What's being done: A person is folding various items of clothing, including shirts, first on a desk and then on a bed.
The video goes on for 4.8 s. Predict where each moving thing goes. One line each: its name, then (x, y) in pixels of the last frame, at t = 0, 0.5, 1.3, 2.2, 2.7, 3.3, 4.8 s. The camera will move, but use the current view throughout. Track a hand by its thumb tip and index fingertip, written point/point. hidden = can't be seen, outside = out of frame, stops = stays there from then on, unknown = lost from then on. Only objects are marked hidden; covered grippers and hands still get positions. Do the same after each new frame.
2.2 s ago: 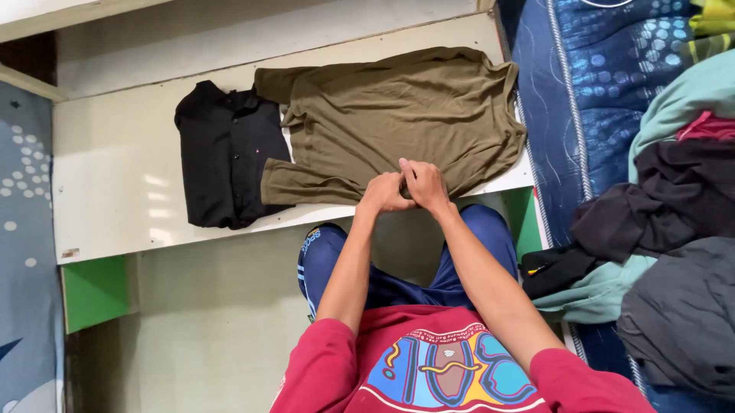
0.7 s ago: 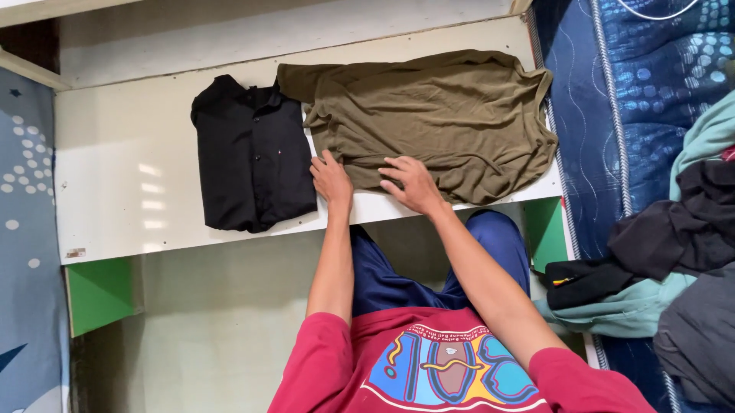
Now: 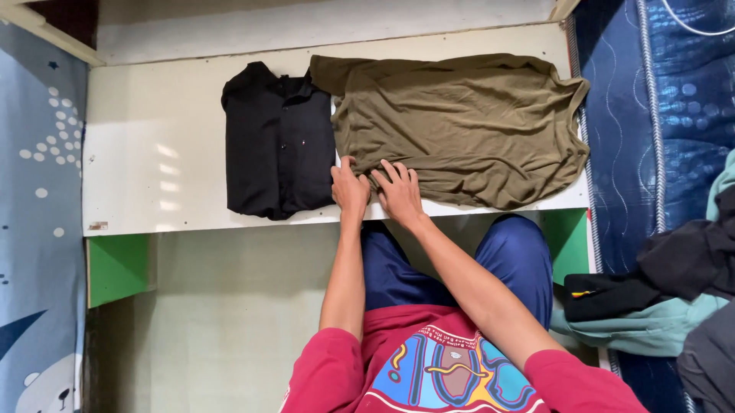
left hand: (361, 179)/(354, 163) (346, 197)/(346, 187) (431, 192)/(428, 187) (455, 179)/(447, 180) (453, 175)/(436, 181) (443, 176)/(430, 175) (355, 198)/(363, 191)
right hand: (382, 190)/(373, 173) (371, 205)/(366, 195) (459, 207)/(466, 171) (495, 184)/(487, 180) (504, 173)/(508, 170) (501, 160)/(505, 160) (394, 190)/(394, 191)

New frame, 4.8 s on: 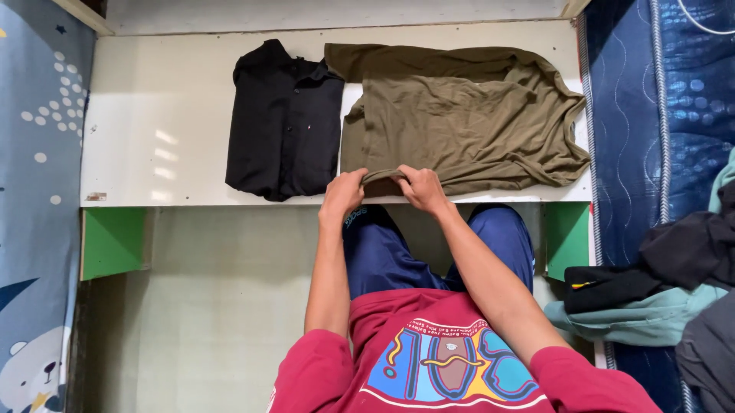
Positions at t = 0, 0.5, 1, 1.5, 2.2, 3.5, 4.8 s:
olive green long-sleeved shirt: (459, 124) (462, 126) (458, 131) (454, 132) (450, 133) (451, 137) (454, 138)
left hand: (360, 185)/(368, 178) (362, 174)/(351, 161) (391, 167)/(386, 166) (439, 166)/(435, 163) (496, 159)/(492, 161) (495, 164)/(485, 160) (429, 96)/(425, 79)
right hand: (399, 179)/(399, 180) (404, 165)/(413, 164) (424, 163)/(433, 162) (469, 159)/(471, 159) (516, 154)/(518, 163) (495, 154)/(495, 159) (478, 102)/(495, 83)

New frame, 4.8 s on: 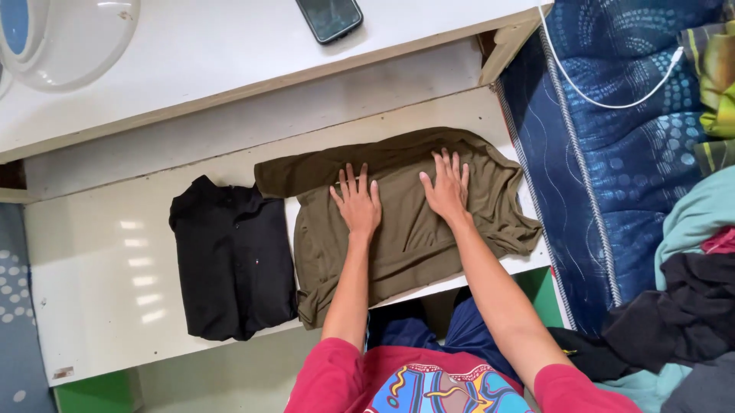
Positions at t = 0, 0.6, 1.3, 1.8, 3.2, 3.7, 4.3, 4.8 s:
olive green long-sleeved shirt: (408, 216) (413, 220) (413, 221) (412, 229) (409, 230) (409, 233) (402, 231) (403, 234)
left hand: (373, 182)/(365, 165) (365, 175)/(357, 162) (336, 171)/(324, 162) (320, 210)/(317, 204) (413, 185)/(405, 174) (420, 164)/(415, 169) (422, 155)/(417, 163) (425, 172)/(429, 152)
right hand: (423, 176)/(434, 153) (409, 166)/(411, 160) (432, 151)/(433, 145) (430, 159)/(445, 176) (434, 170)/(441, 181) (447, 175)/(440, 191) (461, 164)/(459, 178) (471, 173)/(472, 161)

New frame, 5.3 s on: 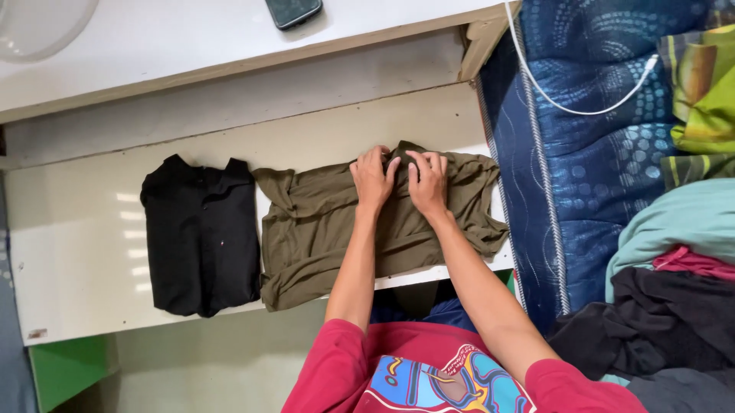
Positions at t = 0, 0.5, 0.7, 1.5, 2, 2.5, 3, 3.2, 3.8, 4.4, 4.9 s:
left hand: (401, 160)/(388, 154) (360, 197)/(345, 186) (348, 197)/(341, 187) (324, 211)/(297, 189) (278, 194)/(259, 193) (343, 196)/(333, 168) (340, 191)/(340, 182) (331, 190)/(335, 186) (333, 213)/(325, 200) (330, 226)/(319, 213) (324, 229)/(303, 214)
right hand: (412, 164)/(408, 152) (388, 160)/(395, 163) (357, 177)/(360, 173) (320, 179)/(331, 180) (329, 181)/(336, 168) (383, 166)/(382, 157) (406, 168)/(399, 167) (403, 171)/(400, 168) (418, 199)/(418, 186) (392, 213)/(397, 207) (366, 219)/(361, 208)

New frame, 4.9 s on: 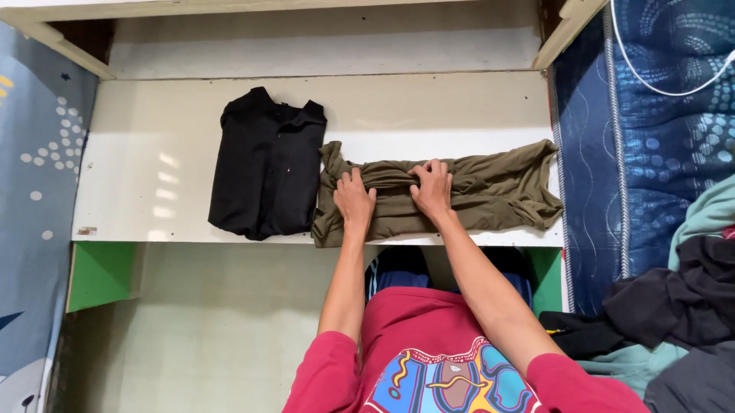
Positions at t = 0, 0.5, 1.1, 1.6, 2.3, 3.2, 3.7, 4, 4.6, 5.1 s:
olive green long-sleeved shirt: (436, 195) (441, 197) (437, 199) (441, 195) (449, 198) (481, 188) (481, 192) (488, 188) stops
left hand: (371, 191)/(356, 171) (355, 203)/(344, 177) (340, 205)/(321, 187) (344, 212)/(322, 207) (346, 212)/(336, 218) (494, 196)/(500, 175) (519, 205)/(522, 179) (510, 192)/(510, 186) (456, 199)/(455, 167) (466, 217)/(457, 163)
right hand: (415, 188)/(413, 176) (379, 193)/(370, 175) (363, 205)/(366, 192) (345, 203)/(339, 196) (342, 189)/(344, 186) (494, 157)/(507, 144) (522, 162)/(534, 143) (500, 156)/(510, 138) (455, 172)/(456, 157) (457, 176)/(490, 153)

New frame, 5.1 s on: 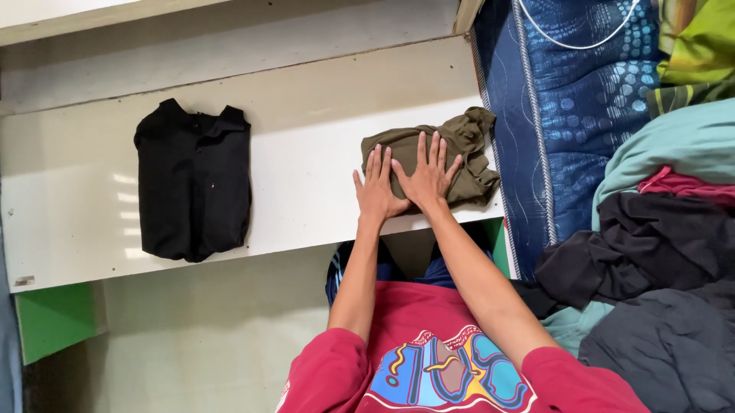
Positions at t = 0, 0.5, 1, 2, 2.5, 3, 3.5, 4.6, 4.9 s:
olive green long-sleeved shirt: (427, 166) (429, 167) (429, 171) (432, 169) (437, 170) (432, 169) (398, 166) (341, 158) (286, 154)
left hand: (408, 202)/(390, 149) (406, 179)/(407, 161) (429, 154)/(427, 141) (374, 176)/(362, 159) (377, 188)/(374, 175) (375, 195)/(374, 189) (358, 179)/(355, 171) (307, 148)/(298, 141) (275, 146)/(267, 136)
right hand: (392, 163)/(422, 134) (420, 159)/(429, 134) (435, 147)/(443, 130) (372, 152)/(373, 136) (365, 138)/(373, 141) (361, 157)/(377, 147) (332, 145)/(334, 151) (310, 138)/(300, 123) (276, 129)/(269, 118)

